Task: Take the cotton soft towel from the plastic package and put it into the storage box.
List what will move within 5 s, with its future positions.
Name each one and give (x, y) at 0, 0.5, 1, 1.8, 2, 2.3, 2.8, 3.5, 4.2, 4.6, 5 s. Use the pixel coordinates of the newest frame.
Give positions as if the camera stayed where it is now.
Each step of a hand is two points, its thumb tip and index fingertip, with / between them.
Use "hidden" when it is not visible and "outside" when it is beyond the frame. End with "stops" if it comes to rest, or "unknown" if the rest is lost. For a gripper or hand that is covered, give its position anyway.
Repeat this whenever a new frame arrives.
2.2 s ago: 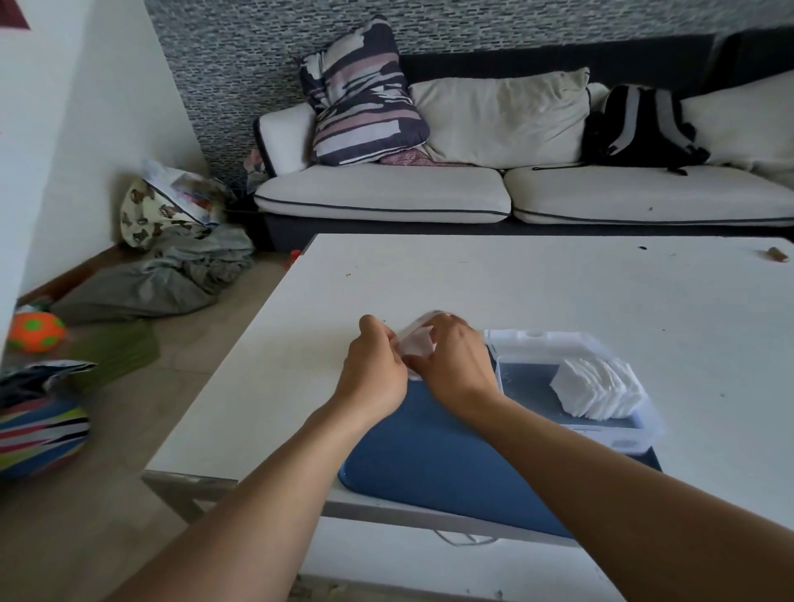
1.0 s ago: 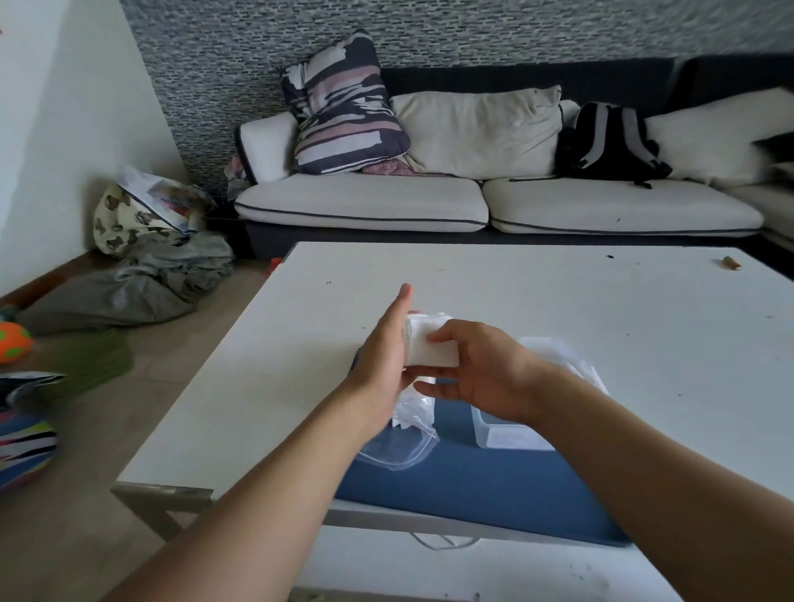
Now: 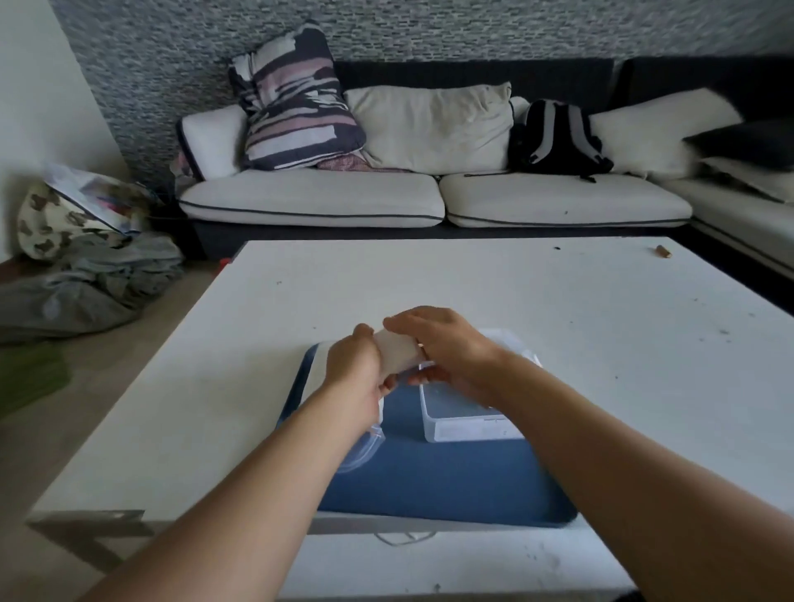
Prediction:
clear plastic storage box: (469, 406) (469, 406) (480, 398) (478, 403) (484, 399) (482, 399) (475, 400) (469, 403) (472, 405) (479, 394) (479, 394)
stack of white cotton pads: (397, 351) (461, 364) (483, 389) (454, 400) (443, 403) (438, 401) (453, 387) (478, 396) (479, 395) (472, 387) (472, 387)
left hand: (371, 334)/(388, 339) (436, 356)/(434, 365) (451, 397)/(444, 405) (446, 421)/(437, 399) (437, 432)/(432, 403) (442, 430)/(442, 408) (443, 423)/(436, 393) (456, 442)/(450, 427) (454, 436)/(451, 413) (421, 422)/(413, 376) (312, 389)/(306, 396)
right hand: (386, 323)/(386, 340) (452, 354)/(468, 333) (486, 370)/(488, 342) (435, 385)/(461, 376) (430, 410)/(454, 388) (430, 394)/(454, 380) (461, 371)/(451, 369) (483, 380)/(482, 356) (477, 384)/(480, 362) (448, 363)/(453, 354) (363, 416)/(343, 403)

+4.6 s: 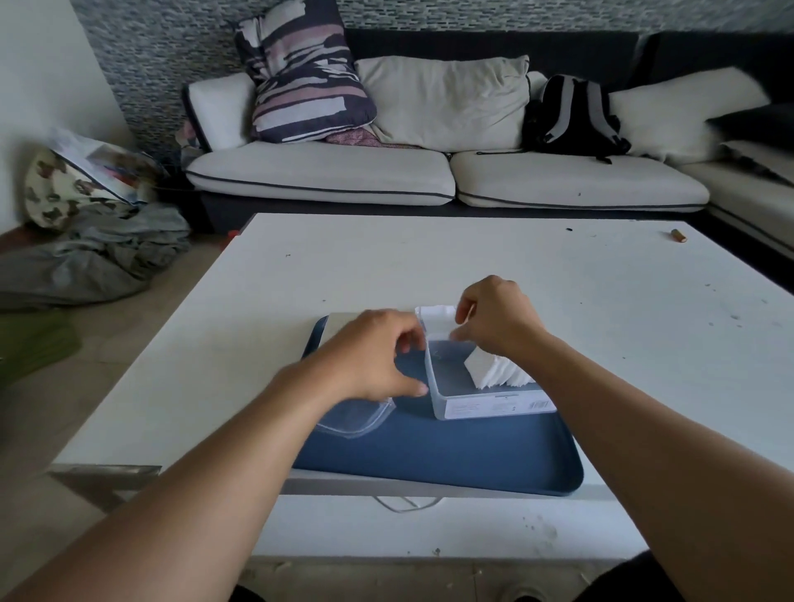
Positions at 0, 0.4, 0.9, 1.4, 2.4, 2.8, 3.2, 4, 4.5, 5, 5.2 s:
clear plastic package of cotton pads: (354, 411) (343, 360) (365, 339) (366, 365) (352, 350) stops
stack of white cotton pads: hidden hidden hidden (375, 351) (401, 308) (413, 307) (426, 305) (429, 311) (468, 343) (476, 364) (474, 365)
left hand: (429, 391)/(423, 347) (321, 357)/(315, 363) (352, 298)/(346, 313) (356, 368)/(351, 328) (386, 280)/(402, 303) (412, 288)/(435, 293) (405, 279)/(424, 293) (400, 271)/(428, 298) (450, 344)/(432, 334) (455, 397)/(456, 374) (459, 403)/(459, 378)
right hand: (456, 337)/(462, 328) (371, 385)/(352, 372) (395, 350)/(363, 311) (389, 365)/(374, 346) (393, 277)/(382, 307) (408, 270)/(405, 296) (445, 235)/(409, 262) (400, 279)/(424, 308) (462, 343)/(485, 346) (464, 355)/(491, 335) (466, 350)/(493, 337)

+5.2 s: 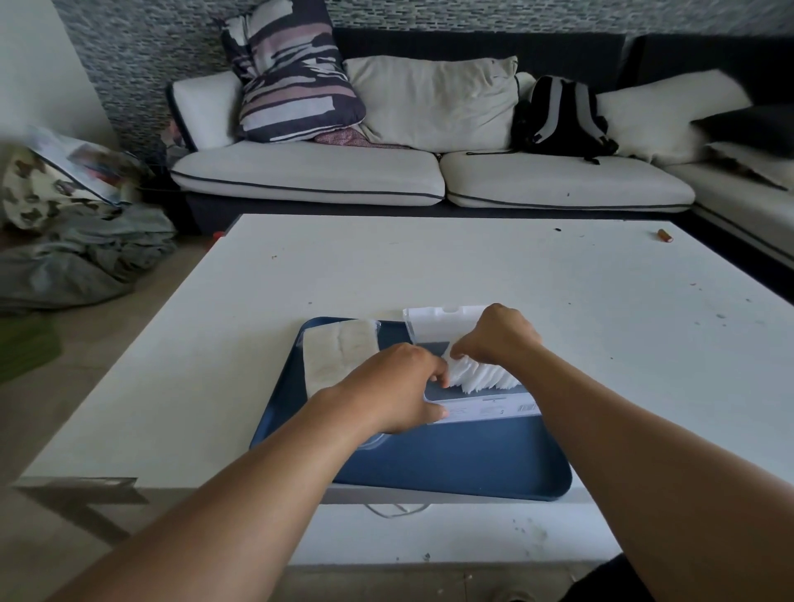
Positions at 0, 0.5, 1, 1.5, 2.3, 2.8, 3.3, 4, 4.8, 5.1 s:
clear plastic package of cotton pads: (337, 361) (337, 361) (337, 361) (325, 359) (331, 340) (345, 351) stops
stack of white cotton pads: hidden hidden hidden hidden (343, 348) (399, 306) (401, 305) (407, 303) (442, 364) (446, 367)
left hand: (447, 407)/(447, 380) (445, 411)/(444, 383) (413, 399)/(413, 362) (306, 367)/(303, 371) (315, 326)/(310, 332) (360, 282)/(363, 297) (399, 261)/(419, 286) (397, 292)/(417, 293) (424, 377)/(434, 366) (426, 406)/(441, 394)
right hand: (454, 352)/(481, 338) (434, 334)/(467, 330) (438, 344)/(432, 353) (359, 395)/(358, 393) (336, 356)/(355, 354) (397, 301)/(381, 300) (404, 263)/(373, 296) (404, 265)/(395, 287) (442, 353)/(458, 346) (443, 355)/(462, 342)

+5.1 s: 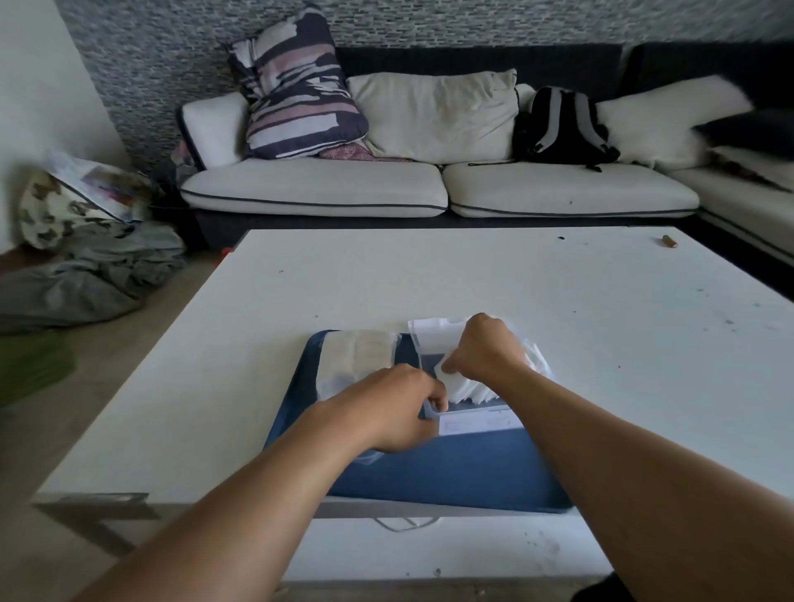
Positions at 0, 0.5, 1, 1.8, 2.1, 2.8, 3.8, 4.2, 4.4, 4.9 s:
clear plastic package of cotton pads: (351, 366) (351, 366) (351, 366) (351, 366) (351, 366) (351, 366) (359, 390) (352, 370) (351, 364) (349, 359)
stack of white cotton pads: (453, 379) (447, 376) (447, 379) (448, 379) (454, 386) (455, 377) (430, 371) stops
left hand: (433, 419)/(448, 406) (436, 418)/(449, 411) (435, 420)/(448, 416) (433, 416)/(449, 411) (432, 417)/(450, 410) (431, 419)/(447, 413) (346, 433)/(324, 386) (347, 321)/(341, 337) (350, 318)/(342, 340) (349, 357)/(335, 341)
right hand: (449, 367)/(468, 353) (434, 352)/(445, 344) (425, 351)/(445, 353) (459, 365)/(454, 349) (436, 380)/(449, 370) (464, 358)/(467, 347) (404, 363)/(397, 366) (375, 374)/(347, 351) (367, 362)/(343, 335) (369, 370)/(361, 369)

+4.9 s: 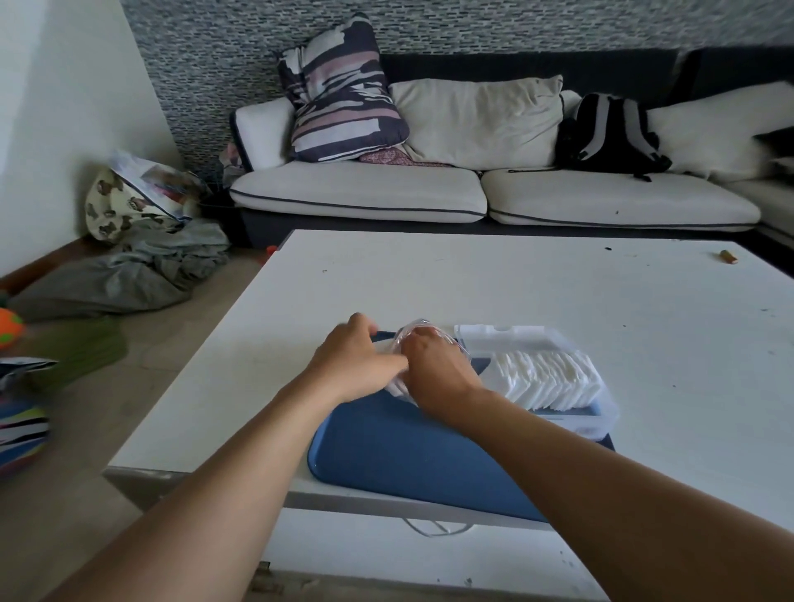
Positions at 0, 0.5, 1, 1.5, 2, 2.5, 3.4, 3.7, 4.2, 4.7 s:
clear plastic package of cotton pads: (401, 360) (396, 360) (398, 354) (405, 375) (410, 371) stops
clear plastic storage box: (533, 382) (533, 382) (533, 382) (533, 382) (533, 382) (533, 382) (569, 393) (570, 394) (565, 402) (562, 396)
stack of white cotton pads: hidden hidden (411, 358) (441, 326) (456, 337) (501, 357) (486, 376) (485, 376) (495, 394) (491, 369)
left hand: (399, 358)/(384, 342) (380, 373)/(390, 365) (398, 385)/(405, 374) (375, 382)/(380, 371) (426, 286)/(449, 316) (503, 399)/(485, 394) (510, 438)/(491, 434) (508, 432)/(488, 434) (499, 423)/(486, 407) (472, 418)/(477, 423)
right hand: (417, 371)/(409, 370) (414, 372)/(404, 359) (412, 377)/(412, 381) (429, 334)/(430, 329) (433, 304)/(425, 323) (490, 350)/(506, 356) (500, 369)/(506, 382) (493, 376)/(504, 379) (497, 371)/(478, 379) (502, 399)/(505, 409)

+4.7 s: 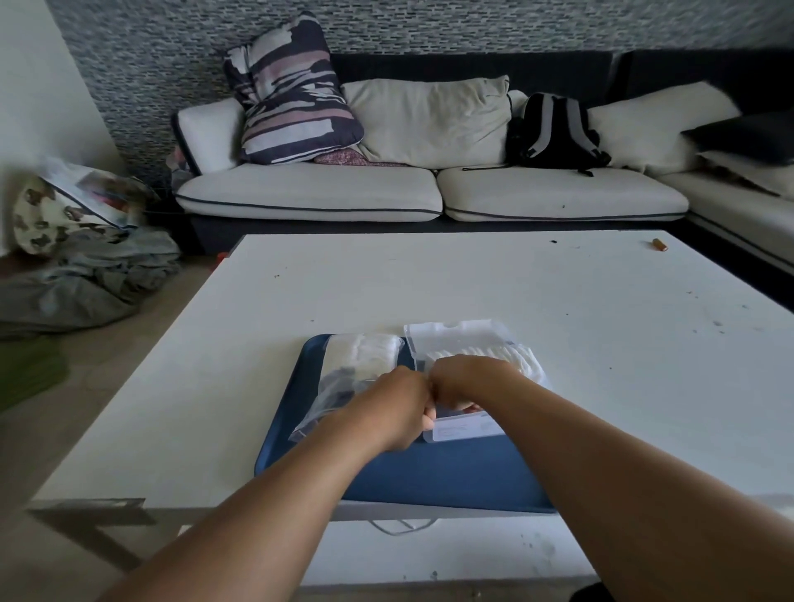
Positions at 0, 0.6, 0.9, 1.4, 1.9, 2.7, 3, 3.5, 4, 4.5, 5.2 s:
clear plastic package of cotton pads: (351, 375) (353, 370) (354, 365) (352, 373) (349, 368) (355, 404) (358, 428) stops
clear plastic storage box: (476, 389) (443, 388) (443, 388) (443, 388) (443, 388) (443, 388) (443, 388) (443, 388) (443, 388) (443, 388) (478, 397)
stack of white cotton pads: hidden hidden hidden hidden (365, 363) (399, 328) (382, 338) (383, 325) (386, 316) (391, 323) (468, 303)
left hand: (421, 415)/(427, 419) (336, 385)/(334, 371) (353, 319)/(342, 328) (349, 339)/(344, 331) (327, 372)/(325, 356) (325, 419)/(337, 384) (364, 282)/(380, 310) (378, 310)/(398, 314) (380, 302)/(413, 294) (387, 314)/(384, 291) (435, 382)/(418, 371)
right hand: (451, 393)/(453, 403) (358, 433)/(353, 443) (399, 357)/(377, 335) (390, 361)/(371, 349) (384, 366)/(371, 363) (392, 321)/(388, 319) (371, 306)/(354, 321) (356, 317)/(382, 283) (362, 342)/(369, 263) (407, 266)/(366, 294) (456, 292)/(448, 299)

